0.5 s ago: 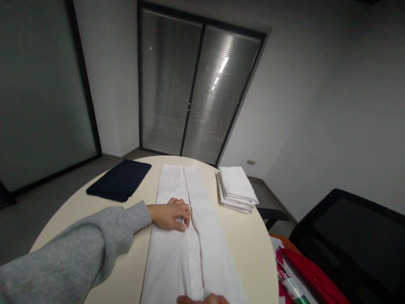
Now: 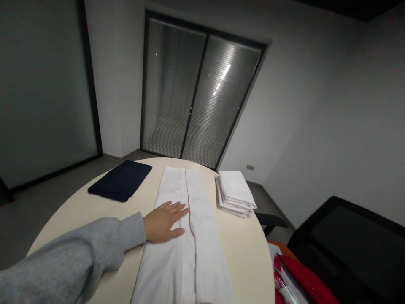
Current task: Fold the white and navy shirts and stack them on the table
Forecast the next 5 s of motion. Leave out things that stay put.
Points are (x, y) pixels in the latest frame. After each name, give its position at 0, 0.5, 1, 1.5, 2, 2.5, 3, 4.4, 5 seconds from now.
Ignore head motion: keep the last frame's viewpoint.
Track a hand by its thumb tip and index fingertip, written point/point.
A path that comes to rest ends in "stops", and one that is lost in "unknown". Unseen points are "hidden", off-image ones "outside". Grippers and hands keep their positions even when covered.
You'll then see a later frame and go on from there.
white shirt: (182, 236) (179, 237) (180, 226) (177, 236) (180, 224) (179, 229) (176, 229) (184, 209) (175, 236)
left hand: (182, 233)/(189, 211) (186, 239)/(192, 218) (184, 237)/(192, 219) (178, 251)/(188, 228) (185, 259)/(188, 225) (184, 255)/(189, 225) (174, 190)/(174, 185) (180, 169)/(179, 170) (157, 205)/(160, 207)

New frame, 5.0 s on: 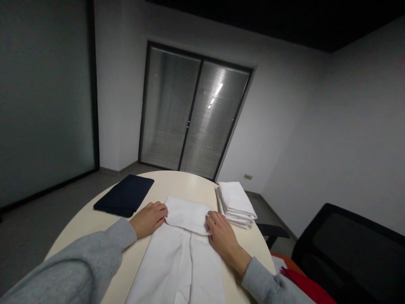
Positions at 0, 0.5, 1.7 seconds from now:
white shirt: (182, 249) (186, 253) (184, 236)
left hand: (163, 219)/(166, 220) (171, 220)/(173, 222) (185, 203)/(186, 195)
right hand: (214, 233)/(206, 223) (220, 231)/(213, 225) (192, 213)/(193, 203)

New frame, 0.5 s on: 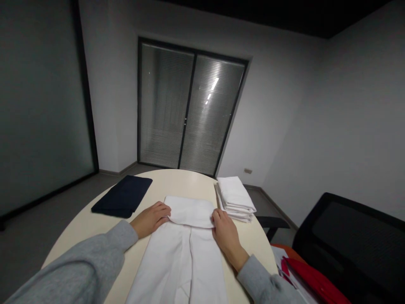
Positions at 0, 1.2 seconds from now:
white shirt: (185, 249) (183, 233)
left hand: (169, 219)/(171, 220) (182, 201)/(184, 192)
right hand: (218, 226)/(211, 220) (190, 210)/(191, 200)

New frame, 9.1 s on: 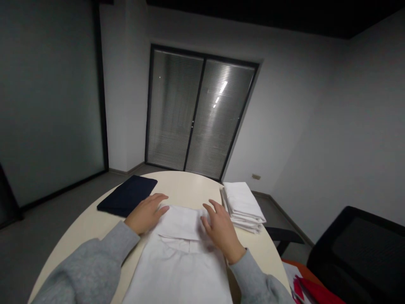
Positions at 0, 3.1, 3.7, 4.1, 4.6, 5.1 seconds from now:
white shirt: (180, 253) (180, 280) (174, 291) (167, 288) (167, 288) (171, 292)
left hand: (169, 210)/(171, 201) (183, 288)/(196, 259) (173, 295)/(182, 256) (145, 299)/(156, 255) outside/(174, 303) outside

